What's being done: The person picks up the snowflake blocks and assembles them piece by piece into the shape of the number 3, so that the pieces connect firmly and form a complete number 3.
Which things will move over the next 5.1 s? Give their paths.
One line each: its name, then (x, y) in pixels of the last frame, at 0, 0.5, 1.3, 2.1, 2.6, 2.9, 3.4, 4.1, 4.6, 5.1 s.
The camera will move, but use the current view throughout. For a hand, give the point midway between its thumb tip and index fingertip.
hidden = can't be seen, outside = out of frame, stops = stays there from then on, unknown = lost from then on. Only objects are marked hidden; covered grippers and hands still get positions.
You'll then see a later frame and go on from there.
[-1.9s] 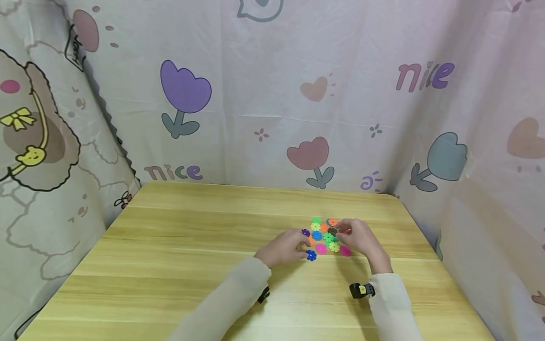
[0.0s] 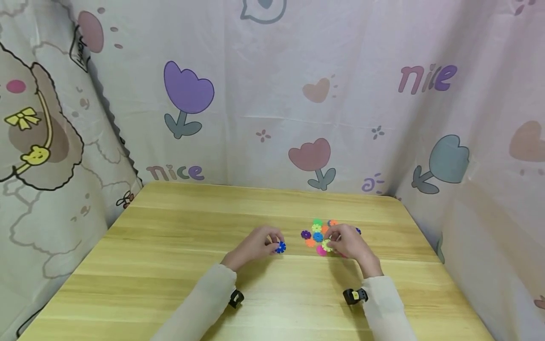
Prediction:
yellow snowflake block: (327, 245) (317, 242) (297, 244) (293, 246) (292, 248) (289, 247) (289, 242) (289, 242) (284, 237) (281, 237)
right hand: (322, 245) (312, 243) (293, 245) (289, 250) (288, 252) (286, 251) (285, 246) (288, 245) (312, 241) (315, 252)

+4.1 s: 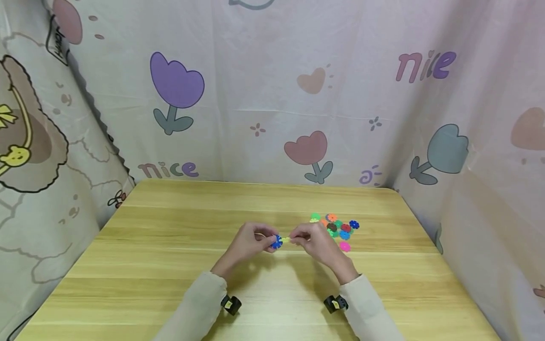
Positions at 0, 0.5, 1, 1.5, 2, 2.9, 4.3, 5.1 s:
pink snowflake block: (320, 246) (320, 246) (319, 245) (319, 248) (307, 240) (294, 238) (290, 239) (287, 237)
right hand: (285, 242) (309, 237) (313, 248) (313, 251) (300, 240) (288, 241) (285, 241) (293, 234)

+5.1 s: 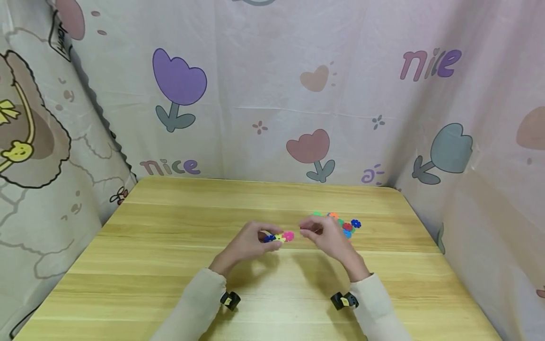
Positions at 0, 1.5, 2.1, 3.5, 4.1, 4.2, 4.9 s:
dark blue snowflake block: (270, 238) (269, 237) (271, 242) (273, 250) (274, 253) (274, 254) (273, 259)
orange snowflake block: hidden (304, 249) (300, 235) (296, 235) (296, 236) (296, 237) (295, 244)
right hand: (294, 233) (301, 252) (293, 239) (289, 239) (290, 242) (291, 243) (290, 248)

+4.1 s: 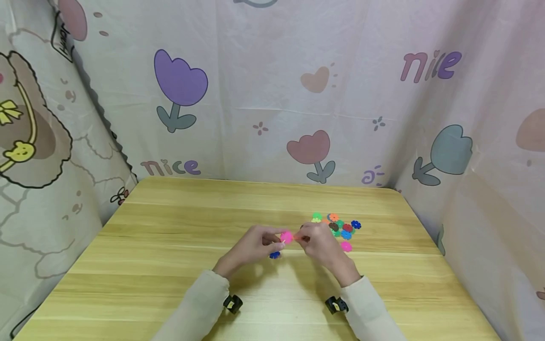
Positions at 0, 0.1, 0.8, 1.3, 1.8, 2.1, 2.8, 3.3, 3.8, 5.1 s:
pink snowflake block: (286, 237) (287, 238) (287, 244) (283, 238) (277, 240) stops
orange snowflake block: (296, 237) (296, 238) (295, 245) (293, 238) (283, 237) (280, 234) (280, 235) (279, 235) (281, 239) (283, 238)
green snowflake block: hidden hidden (333, 240) hidden hidden hidden (333, 240) (332, 240) (331, 239) (301, 233)
right hand: (290, 242) (291, 243) (291, 248) (289, 242) (298, 234) (319, 237) (325, 244) (326, 243) (327, 240) (296, 232)

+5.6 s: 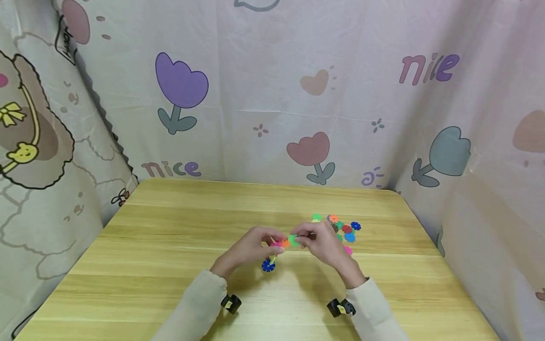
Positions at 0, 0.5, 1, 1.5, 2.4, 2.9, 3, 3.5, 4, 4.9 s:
green snowflake block: (294, 241) (290, 240) (291, 240) (293, 244) (283, 232) (282, 236) (283, 236) (282, 234) stops
green snowflake block: (340, 238) (340, 238) (340, 238) (340, 238) (326, 239) (322, 241) (322, 242) (322, 243) (320, 242) (304, 229)
left hand: (281, 249) (278, 246) (278, 247) (282, 251) (281, 236) (280, 241) (281, 241) (280, 239) (277, 235) (275, 237)
right hand: (288, 240) (285, 240) (286, 240) (287, 243) (319, 243) (317, 245) (316, 245) (316, 247) (315, 240) (298, 229)

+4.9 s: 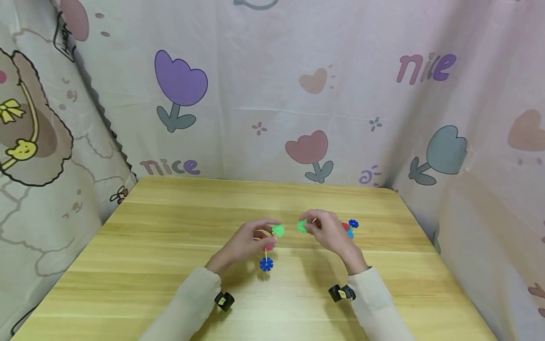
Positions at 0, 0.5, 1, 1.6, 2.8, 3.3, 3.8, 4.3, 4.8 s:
dark blue snowflake block: (267, 264) (270, 265) (272, 266) (274, 266) (290, 279) (281, 272) (281, 275) (281, 278) (281, 280)
yellow snowflake block: (266, 254) (270, 254) (271, 255) (273, 255) (284, 270) (276, 265) (276, 267) stops
pink snowflake block: (268, 246) (273, 247) (272, 248) (274, 247) (278, 260) (271, 256) (271, 258) stops
green snowflake block: (278, 230) (282, 231) (282, 231) (284, 229) (281, 238) (273, 235) (274, 236) (278, 239) (280, 242)
green snowflake block: (302, 226) (293, 228) (292, 229) (292, 228) (288, 236) (281, 231) (282, 232) (286, 236) (289, 239)
pink snowflake block: (345, 247) (345, 247) (345, 247) (345, 247) (345, 247) (345, 247) (340, 249) (326, 239) (309, 232)
left hand: (274, 235) (277, 234) (277, 233) (278, 233) (282, 241) (275, 235) (275, 238) (279, 241) (281, 244)
right hand: (297, 226) (290, 229) (289, 233) (288, 231) (285, 238) (328, 236) (334, 251) (320, 239) (302, 232)

